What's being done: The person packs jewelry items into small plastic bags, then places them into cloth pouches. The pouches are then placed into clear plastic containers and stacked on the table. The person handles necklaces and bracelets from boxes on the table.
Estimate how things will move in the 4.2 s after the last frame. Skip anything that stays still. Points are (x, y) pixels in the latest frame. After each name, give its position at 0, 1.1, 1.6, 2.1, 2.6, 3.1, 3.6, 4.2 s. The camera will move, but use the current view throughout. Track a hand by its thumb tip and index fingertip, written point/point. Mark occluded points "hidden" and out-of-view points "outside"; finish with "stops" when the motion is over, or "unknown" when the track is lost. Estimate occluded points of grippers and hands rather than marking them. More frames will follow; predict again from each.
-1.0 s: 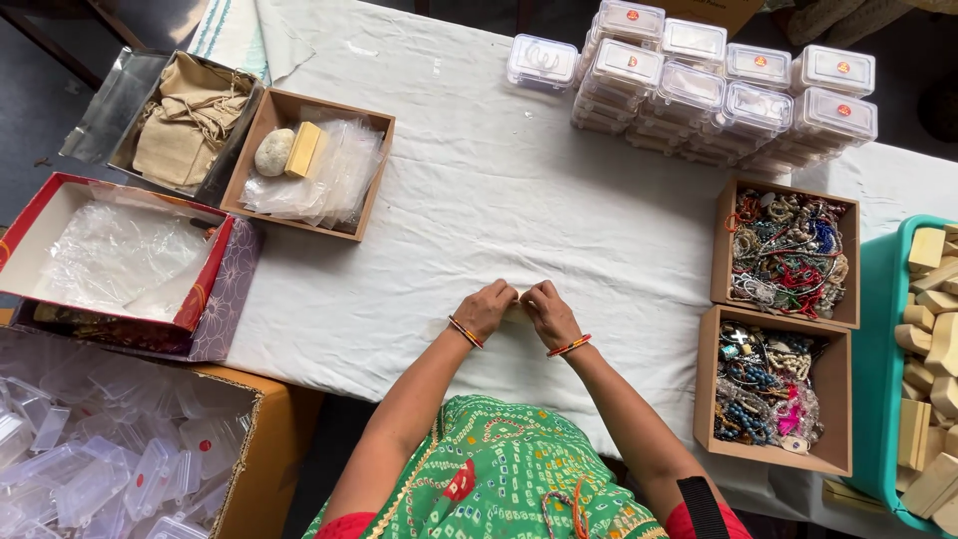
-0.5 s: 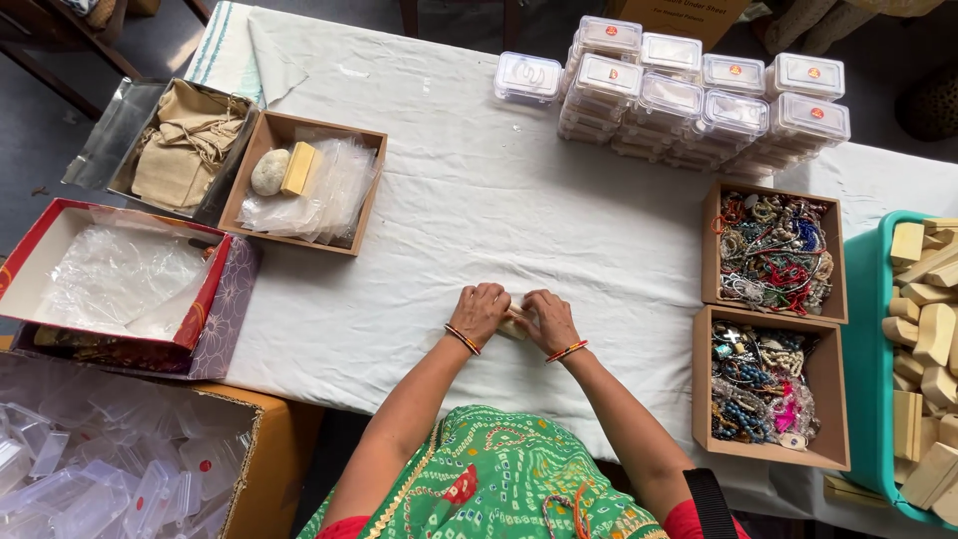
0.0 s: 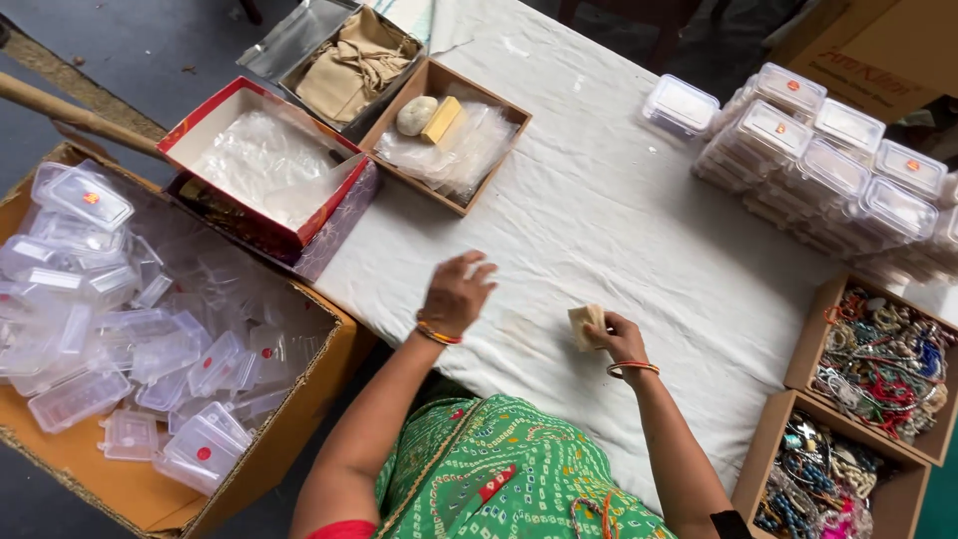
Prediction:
folded beige cloth pouch: (587, 326) (585, 286) (647, 291) (660, 311) (686, 314) (592, 318) (598, 322) (606, 316)
clear plastic container: hidden (438, 266) (601, 282) (617, 310) (593, 323) (599, 314) stops
left hand: (494, 285)/(493, 267) (416, 236)/(427, 220) (599, 276)/(598, 250) (610, 298)/(608, 268) (569, 333)/(608, 282) (561, 333)/(601, 280) (581, 330)/(584, 294) (580, 314)/(600, 307)
right hand: (586, 325)/(588, 316) (592, 288)/(598, 264) (609, 308)/(630, 291) (637, 326)/(641, 323) (675, 319)/(688, 298) (596, 330)/(597, 317) (584, 345)/(600, 325) (615, 342)/(642, 311)

